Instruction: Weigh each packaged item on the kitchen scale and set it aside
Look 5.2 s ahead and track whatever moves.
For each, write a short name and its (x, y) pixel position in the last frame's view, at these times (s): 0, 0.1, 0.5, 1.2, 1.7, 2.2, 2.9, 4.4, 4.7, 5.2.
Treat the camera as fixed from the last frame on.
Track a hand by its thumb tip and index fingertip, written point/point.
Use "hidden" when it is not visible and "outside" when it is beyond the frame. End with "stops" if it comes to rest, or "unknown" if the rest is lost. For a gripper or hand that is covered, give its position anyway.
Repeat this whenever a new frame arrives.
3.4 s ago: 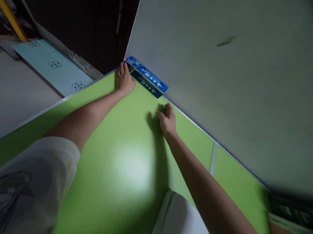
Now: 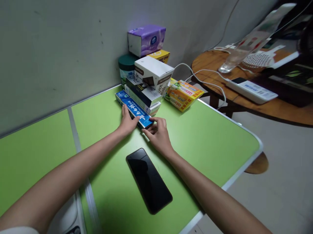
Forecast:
blue toothpaste box: (134, 109) (134, 109) (134, 111) (134, 111) (134, 111) (134, 111) (90, 157) (10, 159) (4, 149) outside
white kitchen scale: (66, 218) (66, 218) (66, 218) (66, 210) (61, 214) (61, 191) stops
right hand: (143, 129)/(149, 121) (143, 129)/(149, 121) (151, 128)/(156, 123) (69, 198)/(77, 178) (67, 209)/(70, 188) (141, 135)/(151, 122) (101, 182)/(103, 158) (6, 167)/(11, 151) (5, 153)/(2, 142) (5, 147)/(2, 139)

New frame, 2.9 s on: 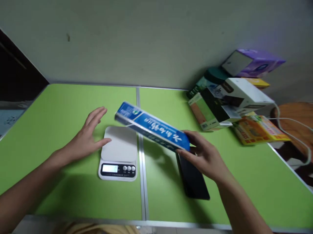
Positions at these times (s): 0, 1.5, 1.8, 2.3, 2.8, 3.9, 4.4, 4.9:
blue toothpaste box: (153, 128) (87, 98) (80, 89) (77, 84) (71, 82) stops
black and silver box: (218, 107) hidden hidden hidden hidden (213, 102) (185, 114) (189, 117)
light green and white box: (205, 110) (205, 110) (205, 110) (205, 110) (205, 110) (205, 110) (205, 110) (176, 121)
left hand: (111, 138)/(106, 111) (61, 102)/(59, 95) (57, 92)/(55, 87) (59, 89)/(51, 83) (78, 98)/(77, 91) (210, 116)/(217, 109) (184, 123)/(187, 108) (174, 118)/(184, 103)
right hand: (178, 148)/(179, 134) (94, 101)/(97, 92) (86, 92)/(87, 84) (85, 88)/(85, 81) (90, 96)/(91, 93) (231, 114)/(244, 111) (198, 126)/(202, 124) unknown

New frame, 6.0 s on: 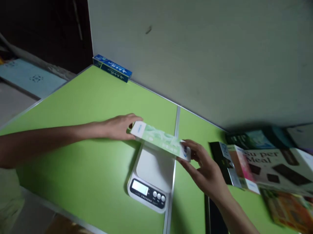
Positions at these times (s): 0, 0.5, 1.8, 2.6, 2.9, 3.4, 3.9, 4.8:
light green and white box: (160, 140) (116, 68) (110, 58) stops
pink and white box: (243, 168) (243, 168) (243, 168) (256, 168) (267, 175) (194, 171) (167, 165) (129, 85)
left hand: (134, 138)/(144, 124) (102, 68)/(101, 58) (142, 113)/(148, 110) (234, 177)/(243, 171) (236, 172)/(251, 163) (175, 167)/(182, 144) (138, 168)/(147, 137) (110, 88)/(110, 74)
right hand: (177, 157)/(179, 145) (126, 78)/(129, 72) (159, 125)/(154, 125) (250, 183)/(268, 184) (270, 195)/(274, 191) (225, 202)/(228, 180) (202, 191)/(199, 169) (139, 98)/(144, 90)

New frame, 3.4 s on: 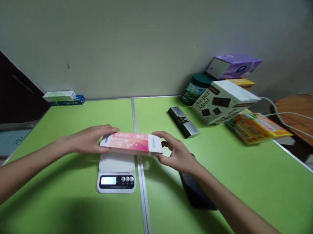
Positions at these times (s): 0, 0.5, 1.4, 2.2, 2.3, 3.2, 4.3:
pink and white box: (131, 143) (117, 150) (76, 109) (60, 94) stops
left hand: (113, 148)/(121, 129) (94, 164)/(99, 138) (65, 118)/(62, 109) unknown
right hand: (159, 153)/(152, 136) (149, 155)/(148, 140) (86, 114)/(90, 106) (70, 96)/(70, 92) (71, 96)/(70, 92) (126, 142)/(122, 144) (192, 138)/(194, 127)

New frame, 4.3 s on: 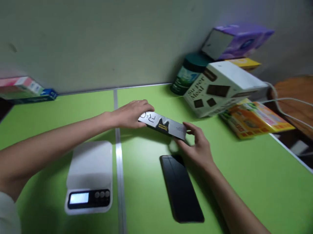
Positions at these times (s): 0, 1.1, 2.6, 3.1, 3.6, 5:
black and silver box: (163, 126) (93, 161) (10, 83) outside stops
white Super Meal box: (224, 89) (224, 89) (224, 89) (224, 89) (224, 89) (146, 135)
left hand: (143, 122)/(152, 114) (66, 172)/(76, 154) outside (53, 134)/(63, 132) (161, 159)/(161, 151) (95, 161)/(104, 122)
right hand: (177, 138)/(180, 125) (109, 168)/(108, 152) (25, 87)/(22, 82) (60, 134)/(58, 138) (168, 153)/(161, 151) (146, 167)/(144, 147)

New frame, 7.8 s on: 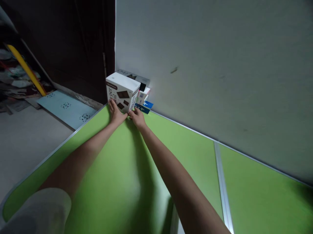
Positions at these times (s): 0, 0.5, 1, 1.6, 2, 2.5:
white Super Meal box: (122, 92) (130, 96) stops
left hand: (130, 114)/(112, 99) (210, 219)/(196, 207) outside outside outside outside
right hand: (128, 110)/(130, 106) (214, 232)/(200, 217) unknown

